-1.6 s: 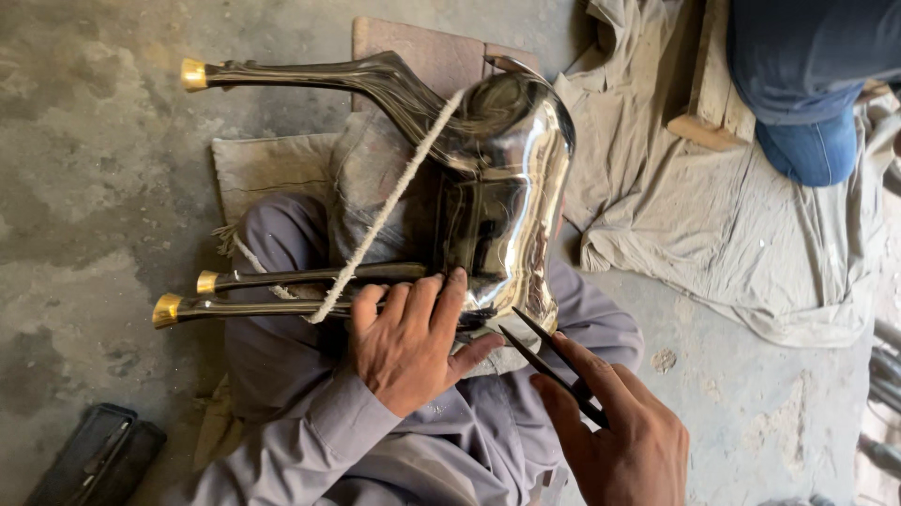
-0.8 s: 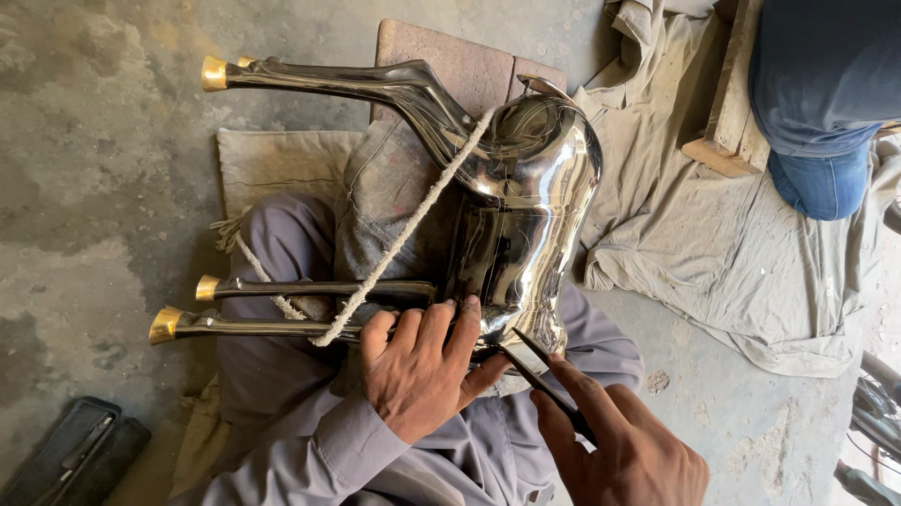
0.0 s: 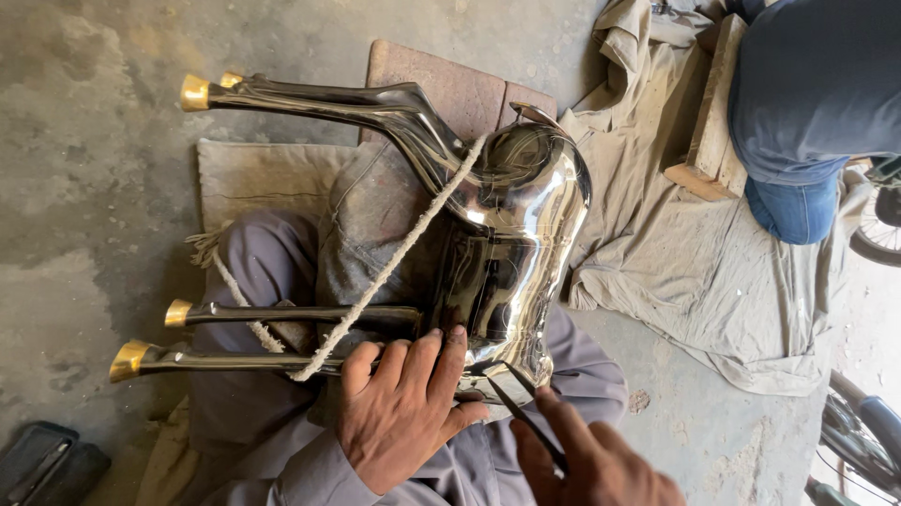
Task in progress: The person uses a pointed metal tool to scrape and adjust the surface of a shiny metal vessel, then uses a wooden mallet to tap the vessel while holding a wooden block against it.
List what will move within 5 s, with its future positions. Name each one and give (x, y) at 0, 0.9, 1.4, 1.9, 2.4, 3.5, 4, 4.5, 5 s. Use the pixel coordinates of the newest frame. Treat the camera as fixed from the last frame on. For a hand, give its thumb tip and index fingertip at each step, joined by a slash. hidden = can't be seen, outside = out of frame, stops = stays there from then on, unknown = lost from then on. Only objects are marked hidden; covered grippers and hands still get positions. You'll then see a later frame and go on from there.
pointed metal dividers: (528, 415) (488, 381) (516, 404) (540, 428) (533, 426) (498, 392) (539, 444) (534, 400) (526, 392)
right hand: (516, 429)/(542, 387) (497, 411)/(501, 388) (542, 442)/(537, 411) (535, 441)/(551, 398) (529, 444)/(537, 397) (534, 449)/(523, 402) (569, 464)/(525, 446) (592, 430)/(588, 410) (577, 434)/(524, 401)

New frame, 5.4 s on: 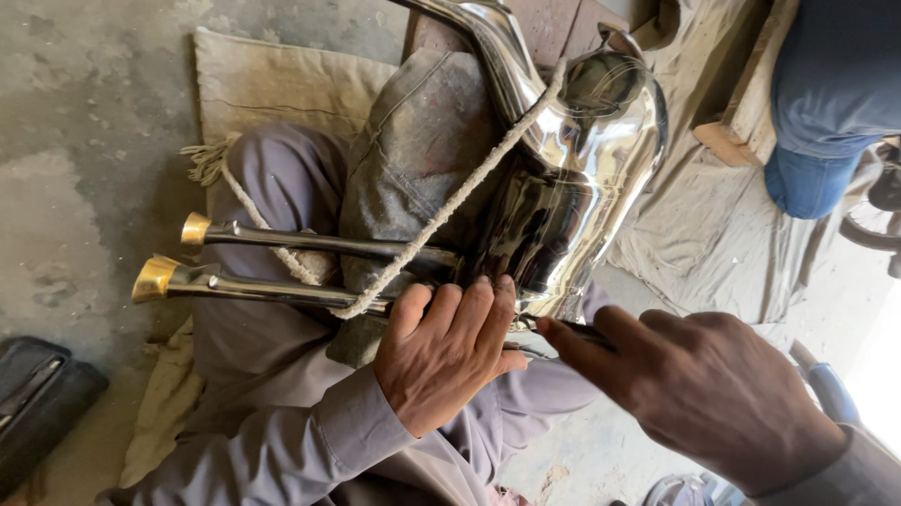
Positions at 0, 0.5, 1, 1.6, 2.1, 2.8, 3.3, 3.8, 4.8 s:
pointed metal dividers: (574, 330) (548, 346) (534, 380) (513, 381) (521, 382) (499, 355) (502, 354) hidden hidden
left hand: (521, 362)/(499, 275) (526, 359)/(501, 274) (483, 344)/(463, 275) (481, 345)/(464, 283) (483, 346)/(463, 286) (480, 345)/(453, 297) (466, 345)/(446, 307) (28, 367)/(29, 325) (166, 416)/(155, 401)
right hand: (623, 364)/(561, 323) (549, 386)/(573, 370) (525, 414)/(556, 371) (504, 417)/(528, 367) (514, 406)/(539, 353) (486, 389)/(523, 350) (529, 397)/(526, 366) unknown

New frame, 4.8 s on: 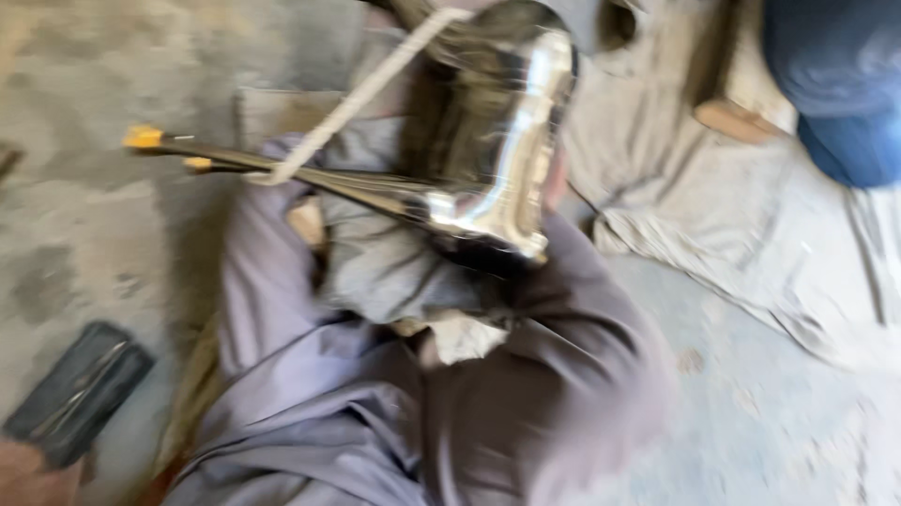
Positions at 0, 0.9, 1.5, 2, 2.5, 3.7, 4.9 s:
shiny metal deer figure: (486, 134) (486, 134) (486, 134) (486, 132) (465, 203) (476, 190) (460, 182)
white rope: (359, 96) (361, 86) (370, 69) (303, 80) (585, 24) (451, 154) (437, 106)
small metal chisel: hidden hidden hidden (503, 240) (471, 323) (470, 308) (623, 80)
left hand: (203, 423)/(199, 413) (272, 219)/(252, 184) (294, 145)/(257, 106) (192, 187)/(195, 192) (616, 24)/(602, 19) (343, 125)/(330, 97) (300, 133)/(268, 117)
right hand: (565, 120)/(560, 123) (593, 111)/(578, 125) (586, 115)/(567, 112) (526, 227)/(545, 210) (427, 320)/(470, 295) (415, 305)/(471, 282) (583, 79)/(580, 74)

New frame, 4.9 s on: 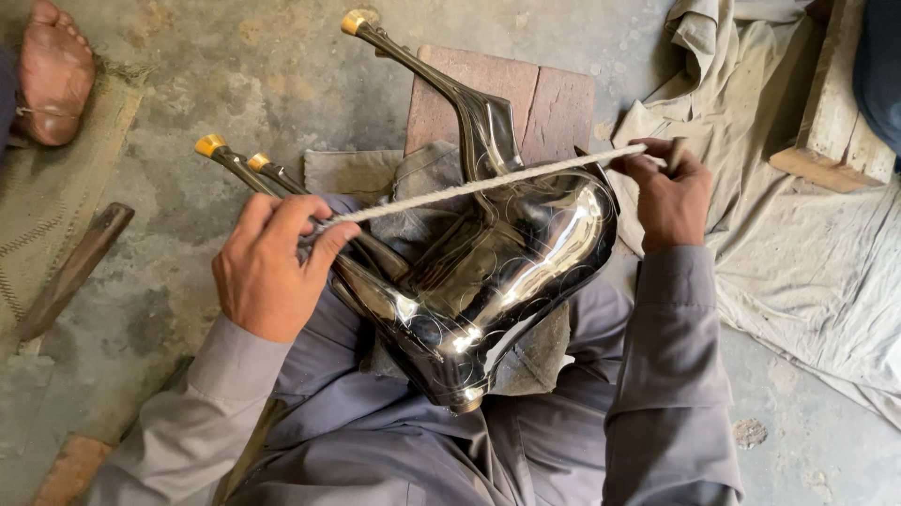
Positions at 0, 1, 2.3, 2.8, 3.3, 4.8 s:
white rope: (479, 186) (426, 189) stops
small metal chisel: (674, 156) (518, 485) (350, 347) (417, 371) hidden (446, 366)
thick wooden mallet stick: hidden hidden hidden (753, 373) (561, 398) (699, 400)
left hand: (348, 232)/(321, 220) (464, 485)/(466, 445) (376, 366)/(362, 343) (442, 383)/(425, 361) (449, 389)/(440, 353) (452, 395)/(446, 355)
right hand: (631, 154)/(628, 147) (546, 489)/(546, 478) unknown

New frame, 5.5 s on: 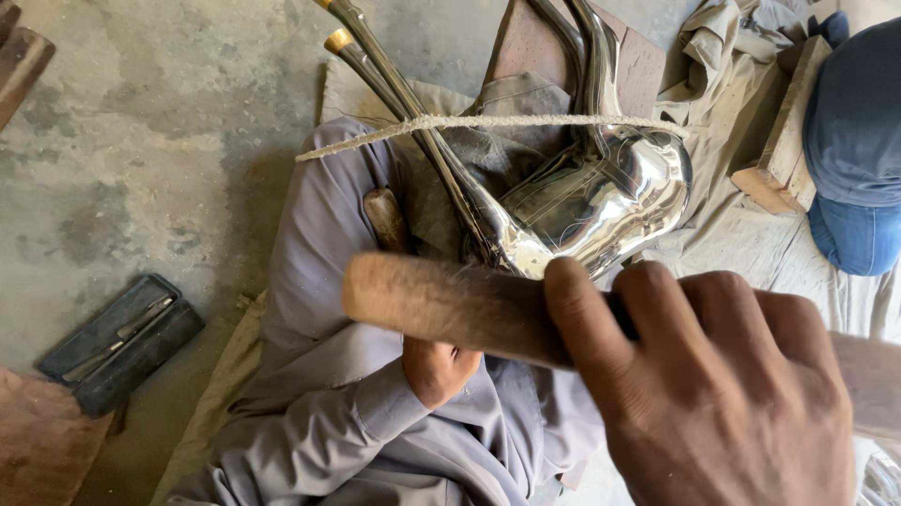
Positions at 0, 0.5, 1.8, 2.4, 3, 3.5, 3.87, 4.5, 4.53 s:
shiny metal deer figure: (580, 208) (580, 208) (567, 231) (506, 226) (480, 213) (454, 237) (466, 223) (465, 209) (466, 210)
small metal chisel: hidden hidden (633, 183) (601, 140) (498, 61) outside (458, 56) (397, 69) (406, 71)
thick wooden mallet stick: (591, 326) (674, 339) (542, 390) (421, 394) (673, 170) (658, 263) (655, 315) (663, 303) (669, 295)
left hand: (490, 320)/(480, 302) (532, 328)/(528, 295) (597, 206)/(619, 175) (581, 160)/(597, 125) (492, 105)/(476, 95) (419, 18)/(404, 40) (464, 77)/(444, 68) (429, 57)/(432, 71) (439, 59)/(443, 72)
right hand: (613, 337)/(601, 262) (751, 393)/(727, 299) (514, 416)/(535, 372) (459, 402)/(449, 367) (643, 179)/(648, 193) (628, 257)/(622, 262) (628, 310)/(623, 312) (640, 299)/(643, 283) (642, 290)/(650, 273)

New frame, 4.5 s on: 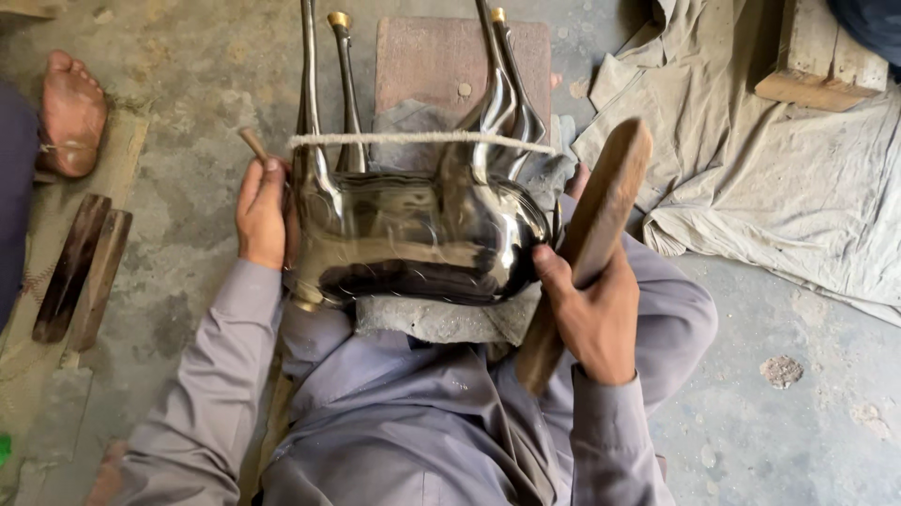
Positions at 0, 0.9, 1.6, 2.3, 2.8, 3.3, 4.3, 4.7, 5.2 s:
shiny metal deer figure: (415, 232) (425, 242) (418, 237) (418, 237) (438, 238) (439, 253) (416, 233) stops
small metal chisel: (256, 148) (223, 257) hidden hidden (508, 90) (499, 105) (537, 376) (550, 467) (491, 418)
thick wooden mallet stick: (586, 253) (604, 268) (642, 459) hidden hidden hidden hidden hidden hidden
flat wooden block: hidden hidden hidden (504, 391) (623, 333) (555, 320) (547, 295) stops
left hand: (275, 128)/(297, 134) (242, 246)/(236, 240) (412, 344)/(420, 333) (612, 483)/(584, 477) (543, 132)/(500, 68) (509, 133)/(487, 122) (523, 476)/(521, 460) (539, 483)/(531, 465) (472, 418)/(476, 405)
right hand: (539, 257)/(571, 237) (549, 269)/(589, 260) (617, 440)/(656, 447) (621, 106)/(560, 113) (600, 405)/(643, 370) (552, 370)/(584, 333) (610, 126)/(543, 127) (604, 142)/(558, 145) (607, 116)/(553, 113)

